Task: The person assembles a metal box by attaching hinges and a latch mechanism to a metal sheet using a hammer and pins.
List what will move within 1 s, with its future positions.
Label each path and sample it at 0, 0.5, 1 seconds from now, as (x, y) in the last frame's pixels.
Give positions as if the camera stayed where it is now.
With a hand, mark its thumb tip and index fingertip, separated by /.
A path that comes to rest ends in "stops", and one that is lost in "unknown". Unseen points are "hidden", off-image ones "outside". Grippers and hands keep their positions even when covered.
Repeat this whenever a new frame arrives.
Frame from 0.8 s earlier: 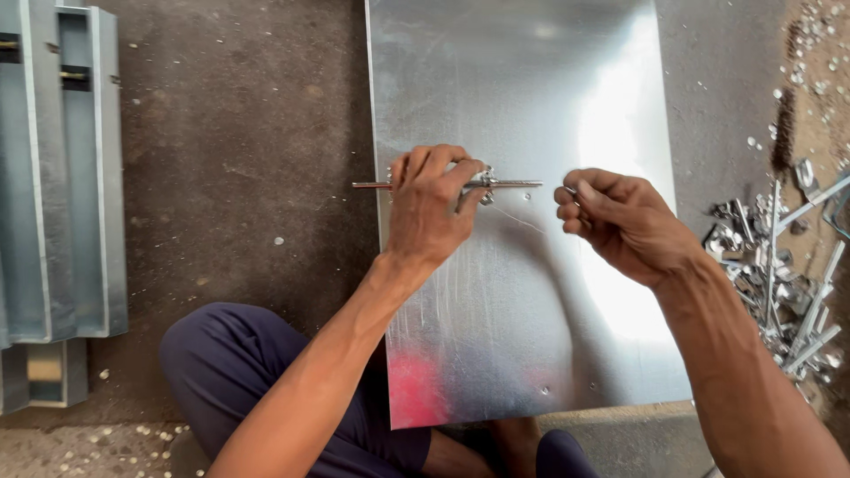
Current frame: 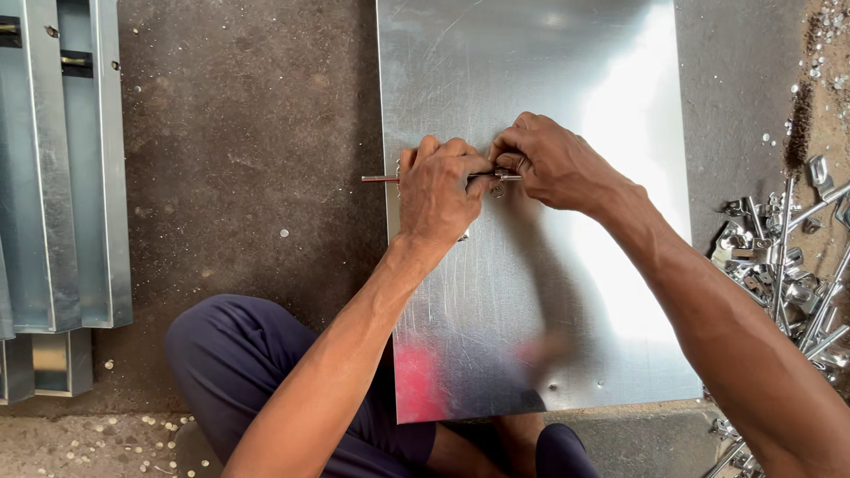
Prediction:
right hand: (507, 161)/(502, 169) (527, 150)/(526, 142) (508, 198)/(515, 180)

